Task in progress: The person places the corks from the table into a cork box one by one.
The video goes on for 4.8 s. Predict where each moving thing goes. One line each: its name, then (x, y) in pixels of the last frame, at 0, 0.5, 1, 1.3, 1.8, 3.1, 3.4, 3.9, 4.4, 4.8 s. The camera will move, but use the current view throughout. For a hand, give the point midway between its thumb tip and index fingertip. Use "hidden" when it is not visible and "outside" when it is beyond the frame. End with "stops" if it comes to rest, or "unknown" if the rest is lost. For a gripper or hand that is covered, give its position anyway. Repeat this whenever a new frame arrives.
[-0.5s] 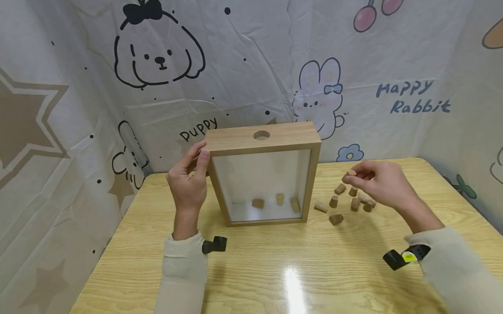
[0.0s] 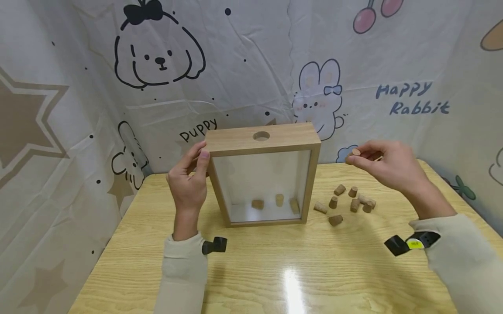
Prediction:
brown cork: (352, 156) (341, 131) (317, 120) (301, 119) (284, 126) (287, 207) stops
right hand: (347, 158) (334, 136) (314, 124) (299, 123) (280, 130) (260, 135) (272, 132) (308, 140) (328, 163) (329, 185)

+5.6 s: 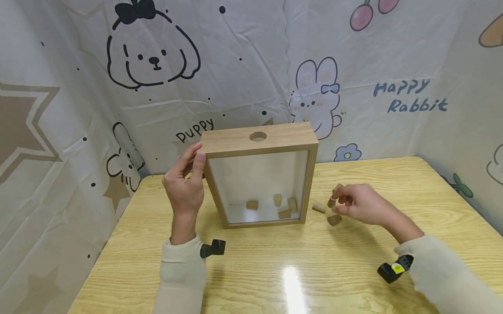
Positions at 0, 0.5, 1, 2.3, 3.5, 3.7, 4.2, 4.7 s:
wide brown cork: (334, 219) (334, 219) (333, 218) (339, 192) (341, 126) (333, 121) (312, 115) (274, 118)
right hand: (330, 205) (328, 213) (327, 217) (333, 191) (335, 131) (329, 125) (307, 119) (272, 121)

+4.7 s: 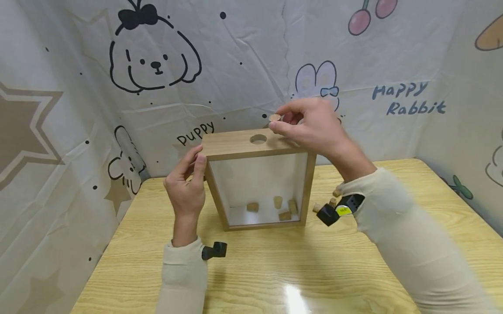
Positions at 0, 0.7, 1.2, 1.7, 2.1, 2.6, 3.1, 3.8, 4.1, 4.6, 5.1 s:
wide brown cork: (274, 120) (282, 209) stops
right hand: (272, 124) (255, 133) (287, 126) (322, 136) (329, 153) (324, 178) (319, 193) (315, 202) (314, 204) (313, 206) (312, 201)

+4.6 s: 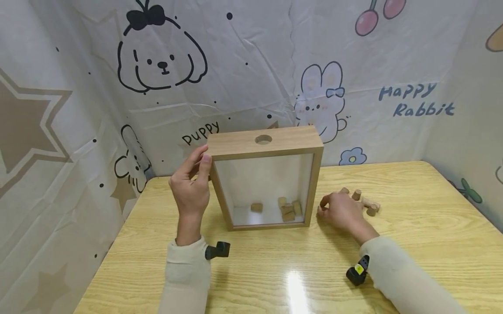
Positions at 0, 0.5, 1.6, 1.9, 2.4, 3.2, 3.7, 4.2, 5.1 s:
pale cork: (321, 213) (320, 210) (341, 167) (346, 156) (343, 129) (301, 121) (270, 125) (255, 133) (258, 215)
right hand: (317, 207) (317, 203) (336, 165) (341, 156) (337, 130) (298, 122) (269, 128) (256, 136) (293, 127)

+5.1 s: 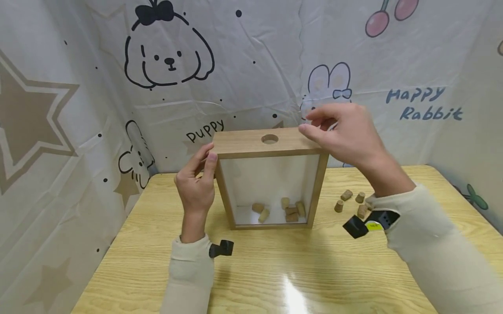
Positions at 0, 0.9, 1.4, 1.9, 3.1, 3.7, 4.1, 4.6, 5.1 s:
dark tapered cork: (339, 206) (339, 206) (339, 206) (339, 206) (340, 200) (348, 178) (353, 163) (358, 143) (346, 129)
right hand: (301, 127) (344, 157) (341, 181) (336, 197) (337, 197) (345, 177) (349, 163) (353, 145) (342, 132)

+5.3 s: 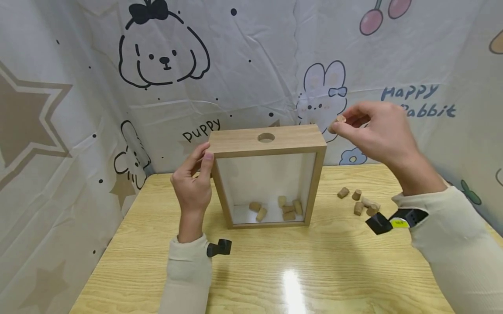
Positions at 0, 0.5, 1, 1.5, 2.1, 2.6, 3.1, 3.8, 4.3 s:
dark tapered cork: (336, 124) (320, 122) (299, 122) (282, 125) (268, 130) (250, 214) stops
right hand: (333, 126) (317, 123) (298, 125) (282, 127) (268, 132) (267, 132) (286, 131) (335, 144) (356, 167)

